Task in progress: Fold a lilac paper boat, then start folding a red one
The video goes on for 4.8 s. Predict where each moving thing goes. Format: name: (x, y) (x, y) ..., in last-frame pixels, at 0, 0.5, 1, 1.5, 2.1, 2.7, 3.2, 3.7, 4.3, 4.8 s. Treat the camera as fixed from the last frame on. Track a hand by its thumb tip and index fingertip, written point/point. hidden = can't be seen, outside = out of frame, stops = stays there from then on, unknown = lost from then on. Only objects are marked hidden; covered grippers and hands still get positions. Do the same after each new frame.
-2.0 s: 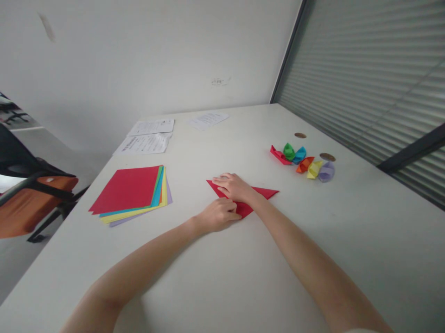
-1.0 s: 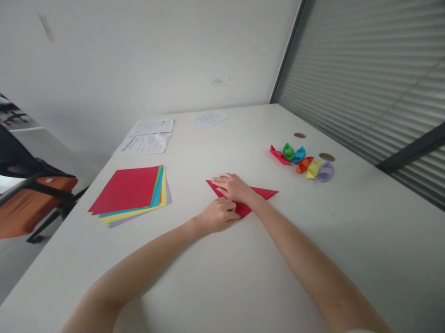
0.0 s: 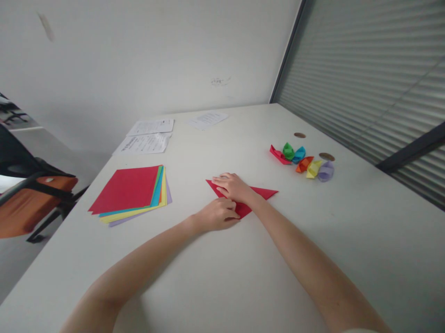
left hand: (239, 219)/(239, 220) (232, 220)/(238, 225) (231, 222)/(238, 225) (233, 219)/(237, 225) (230, 217)/(237, 224) (220, 195)/(217, 186) (223, 196)/(214, 184) (224, 199)/(213, 184) (233, 210)/(217, 189) (235, 215)/(221, 199)

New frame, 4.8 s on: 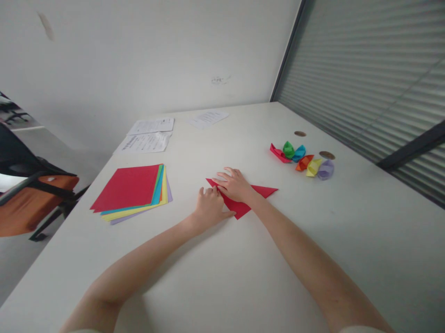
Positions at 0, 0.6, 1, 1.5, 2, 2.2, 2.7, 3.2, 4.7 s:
red paper folded into a triangle: (240, 204) (240, 204) (240, 204) (239, 203) (239, 203) (239, 204) (237, 203) (240, 200) (231, 193)
left hand: (236, 211)/(222, 196) (237, 214)/(222, 192) (236, 210)/(221, 189) (231, 200)/(216, 183) (233, 202)/(216, 184) (234, 204)/(217, 184) (234, 208)/(216, 187) (235, 210)/(217, 190) (224, 190)/(222, 183)
right hand: (218, 186)/(213, 181) (220, 186)/(213, 180) (220, 187)/(213, 180) (218, 185)/(213, 181) (218, 185)/(212, 180) (218, 186)/(212, 180) (233, 192)/(224, 184) (266, 201)/(257, 191) (227, 181)/(229, 174)

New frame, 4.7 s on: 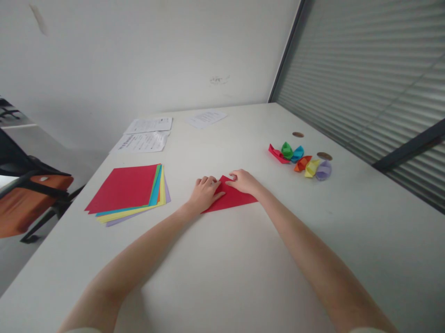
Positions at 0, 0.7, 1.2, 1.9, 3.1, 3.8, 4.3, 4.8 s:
red paper folded into a triangle: (231, 195) (238, 172) (235, 164) (235, 162) (235, 163) (238, 164) (231, 165) (226, 166)
left hand: (224, 193)/(221, 185) (210, 174)/(208, 173) (196, 157)/(195, 160) (192, 154)/(193, 163) (190, 155)/(193, 155) (192, 156)/(193, 157) (203, 162)/(203, 158) (201, 160)/(202, 171)
right hand: (227, 182)/(228, 176) (240, 155)/(240, 154) (248, 142)/(248, 144) (251, 140)/(253, 139) (252, 141)/(255, 140) (253, 140)/(255, 141) (247, 143)/(248, 142) (244, 145)/(245, 144)

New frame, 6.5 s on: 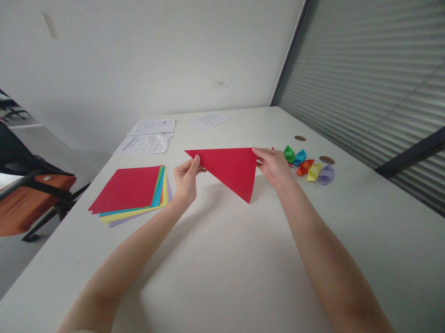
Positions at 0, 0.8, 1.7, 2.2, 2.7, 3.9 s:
red paper folded into a triangle: (230, 167) (231, 171) (231, 171) (230, 172) (226, 222) (243, 231)
left hand: (199, 156)/(203, 165) (198, 154)/(197, 162) (198, 156)/(198, 162) (196, 152)/(198, 158) (217, 172)/(214, 176) (237, 183)/(233, 189)
right hand: (251, 149)/(252, 152) (250, 149)/(251, 152) (250, 151)/(254, 154) (249, 152)/(255, 155) (242, 153)/(239, 160) (228, 180)/(230, 181)

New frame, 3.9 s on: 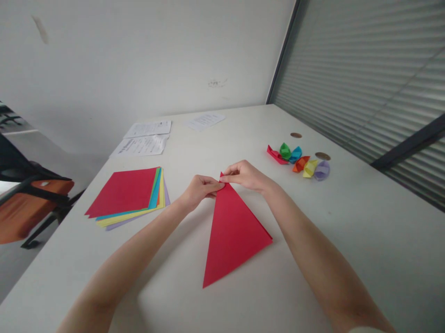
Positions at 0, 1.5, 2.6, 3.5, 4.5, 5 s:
red paper folded into a triangle: (233, 231) (219, 216) (225, 213) (230, 202) (232, 179) (231, 177)
left hand: (226, 184)/(223, 190) (220, 174)/(220, 182) (222, 179)/(224, 183) (223, 183)/(223, 188) (221, 186)/(220, 192) (219, 184)/(218, 189)
right hand: (218, 181)/(220, 182) (214, 171)/(217, 174) (219, 167)/(222, 167) (219, 171)/(221, 170) (231, 162)/(233, 164) (233, 160)/(235, 163)

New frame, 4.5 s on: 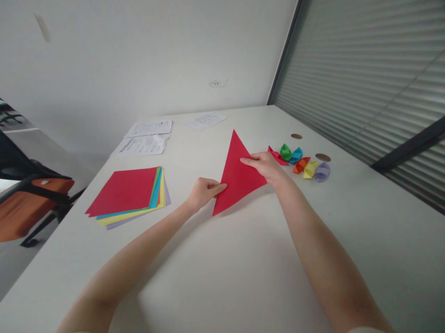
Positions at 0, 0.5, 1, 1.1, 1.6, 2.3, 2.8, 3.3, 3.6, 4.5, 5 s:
red paper folded into a triangle: (238, 177) (237, 175) (224, 156) (223, 154) (215, 167) (215, 168) (214, 168) (218, 178) (218, 174) (217, 171) (226, 167)
left hand: (228, 184)/(226, 189) (226, 181)/(225, 187) (214, 171)/(214, 176) (212, 171)/(213, 175) (211, 169)/(214, 170) (211, 169)/(215, 171) (211, 168)/(214, 171) (213, 168)/(212, 167) (211, 164)/(207, 160) (210, 162)/(206, 160) (194, 153)/(197, 158)
right hand: (238, 160)/(239, 162) (240, 158)/(241, 162) (243, 161)/(246, 165) (244, 157)/(246, 161) (236, 163)/(237, 164) (238, 159)/(238, 164) (238, 159)/(238, 166) (236, 163)/(237, 169) (235, 156)/(235, 159) (235, 152)/(235, 156) (244, 150)/(244, 152)

